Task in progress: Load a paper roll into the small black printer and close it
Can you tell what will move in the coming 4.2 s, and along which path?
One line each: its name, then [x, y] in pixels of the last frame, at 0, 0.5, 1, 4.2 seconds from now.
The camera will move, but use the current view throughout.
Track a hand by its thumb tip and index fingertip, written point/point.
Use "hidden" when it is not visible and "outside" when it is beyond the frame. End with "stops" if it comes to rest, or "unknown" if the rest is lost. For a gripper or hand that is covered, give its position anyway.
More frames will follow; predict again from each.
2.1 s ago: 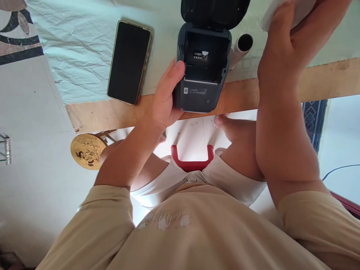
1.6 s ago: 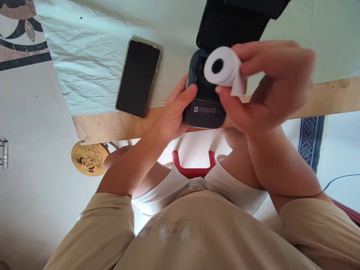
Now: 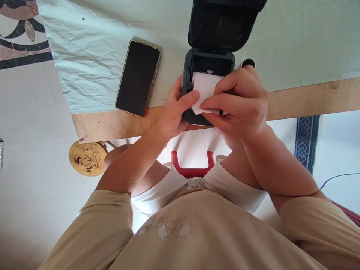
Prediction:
small black printer: [208, 83] [205, 82] [218, 91] [210, 88]
thick white paper roll: [207, 86] [205, 87] [219, 100] [210, 91]
left hand: [197, 90]/[198, 80] [198, 96]/[196, 79] [208, 113]/[207, 82] [189, 79]/[209, 81]
right hand: [205, 106]/[206, 110] [207, 102]/[216, 81] [277, 66]/[302, 9] [272, 26]/[284, 3]

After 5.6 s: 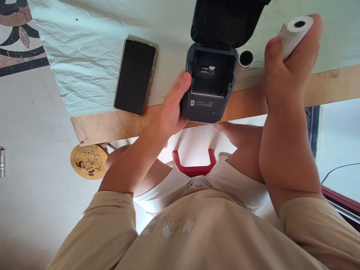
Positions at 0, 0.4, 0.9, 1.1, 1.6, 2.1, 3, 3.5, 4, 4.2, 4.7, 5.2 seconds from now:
thick white paper roll: [292, 36] [267, 40] [274, 35] stops
thin white paper roll with wide core: [244, 61] [244, 61] [239, 62] [254, 50] [283, 31] [224, 65] [206, 80] [212, 81] [208, 93] [208, 98] [208, 103] [207, 104]
left hand: [189, 74]/[209, 79] [185, 71]/[207, 73] [186, 71]/[215, 71] [184, 72]/[211, 73] [184, 70]/[209, 73] [193, 73]/[204, 71] [200, 86]/[198, 73] [204, 91]/[198, 72] [201, 92]/[195, 78] [203, 95]/[197, 74] [198, 78]/[202, 69] [182, 64]/[214, 71]
right hand: [255, 51]/[244, 46] [263, 58]/[271, 21] [234, 76]/[232, 50] [243, 72]/[276, 21] [279, 52]/outside [225, 86]/[233, 76] [208, 106]/[209, 99] [262, 48]/outside [222, 91]/[222, 60] [230, 81]/[220, 54] [226, 85]/[227, 40] unknown

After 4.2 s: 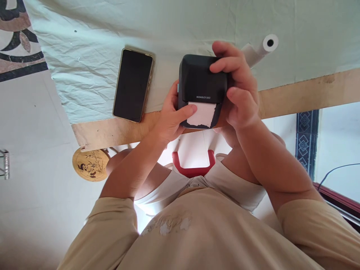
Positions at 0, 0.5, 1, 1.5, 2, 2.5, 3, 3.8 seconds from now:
thin white paper roll with wide core: [201, 111] [201, 116] [201, 115] [199, 116] [200, 116] [201, 111] [205, 89] [300, 45]
left hand: [198, 105]/[192, 85] [192, 91]/[197, 80] [176, 77]/[208, 83] [174, 80]/[205, 86] [170, 78]/[204, 79] [177, 83]/[205, 83] [186, 86]/[199, 85] [186, 85]/[199, 90]
right hand: [224, 93]/[213, 69] [218, 100]/[219, 54] unknown

